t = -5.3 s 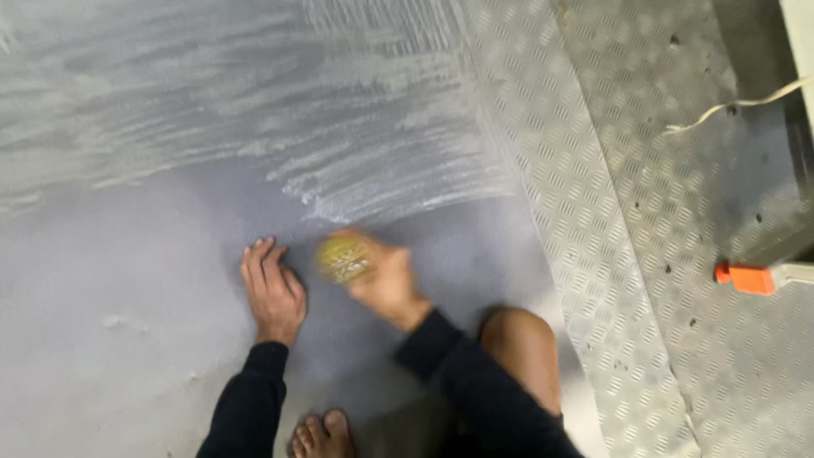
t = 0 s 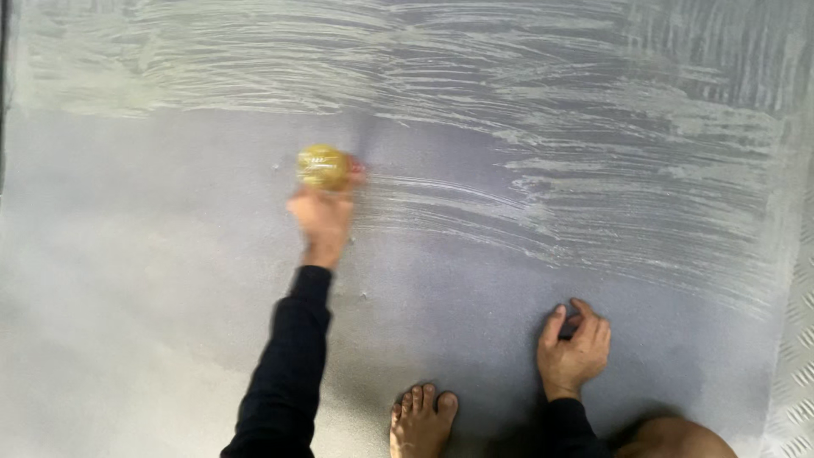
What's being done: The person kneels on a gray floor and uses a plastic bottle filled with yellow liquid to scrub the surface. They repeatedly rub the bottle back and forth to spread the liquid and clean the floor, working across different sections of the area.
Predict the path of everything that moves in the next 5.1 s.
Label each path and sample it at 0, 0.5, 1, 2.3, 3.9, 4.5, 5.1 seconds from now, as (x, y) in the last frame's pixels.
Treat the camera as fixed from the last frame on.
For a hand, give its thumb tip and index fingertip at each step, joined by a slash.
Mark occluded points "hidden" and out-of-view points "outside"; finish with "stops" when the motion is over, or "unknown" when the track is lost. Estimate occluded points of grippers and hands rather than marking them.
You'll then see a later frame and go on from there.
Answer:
plastic bottle of yellow liquid: (328, 169) (544, 196) (491, 173) (428, 111) (299, 186) (261, 177) (271, 185)
left hand: (315, 173)/(333, 160) (540, 215)/(543, 198) (502, 195)/(496, 176) (452, 142)/(444, 145) (317, 187)/(324, 178) (284, 178)/(284, 163) (298, 184)/(287, 175)
right hand: (563, 307)/(576, 301) (565, 308)/(576, 304) (560, 310)/(574, 303) (560, 309)/(565, 328) stops

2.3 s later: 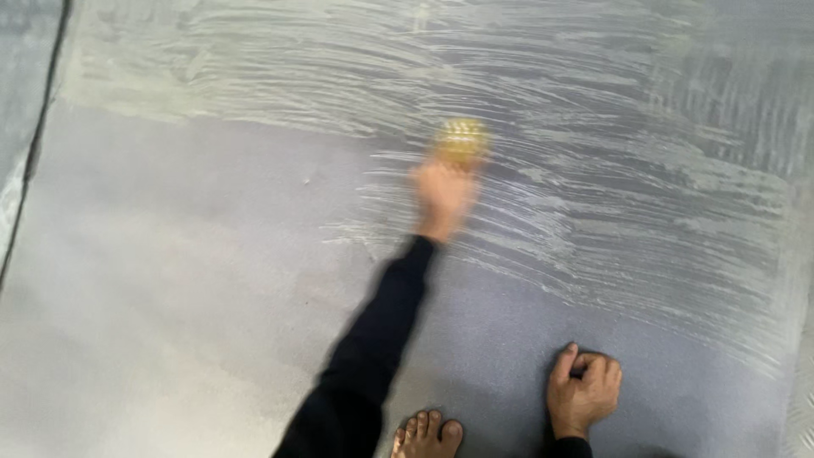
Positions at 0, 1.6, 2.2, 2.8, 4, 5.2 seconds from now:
plastic bottle of yellow liquid: (460, 145) (332, 204) (297, 191) (305, 199) (446, 280) (352, 255)
left hand: (480, 176)/(472, 178) (350, 206)/(356, 198) (319, 194)/(319, 180) (330, 201)/(320, 191) (454, 281)/(456, 268) (373, 263)/(372, 255)

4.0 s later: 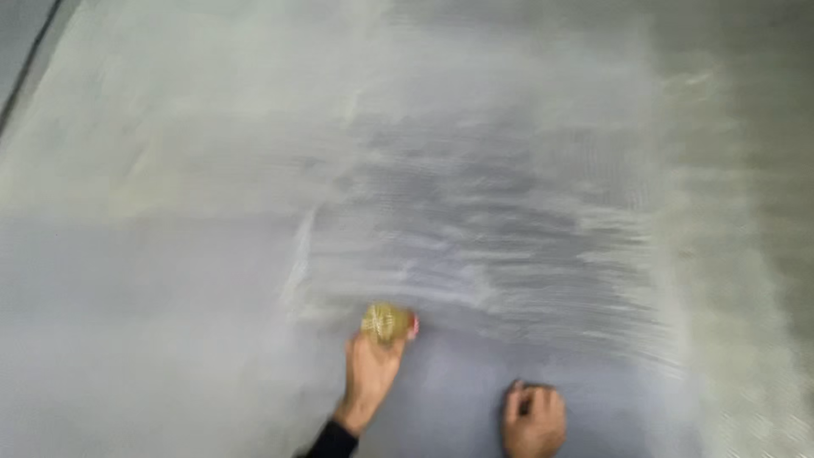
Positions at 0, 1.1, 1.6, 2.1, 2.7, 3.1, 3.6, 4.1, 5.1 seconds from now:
plastic bottle of yellow liquid: (388, 324) (295, 315) (458, 327) (448, 331) (354, 328) (290, 336) (420, 353) (448, 367) (291, 369)
left hand: (394, 324)/(396, 312) (316, 319)/(315, 312) (453, 349)/(452, 346) (441, 350)/(442, 333) (367, 337)/(376, 327) (313, 346)/(325, 330) (423, 374)/(424, 356) (432, 374)/(432, 361) (334, 371)/(336, 360)

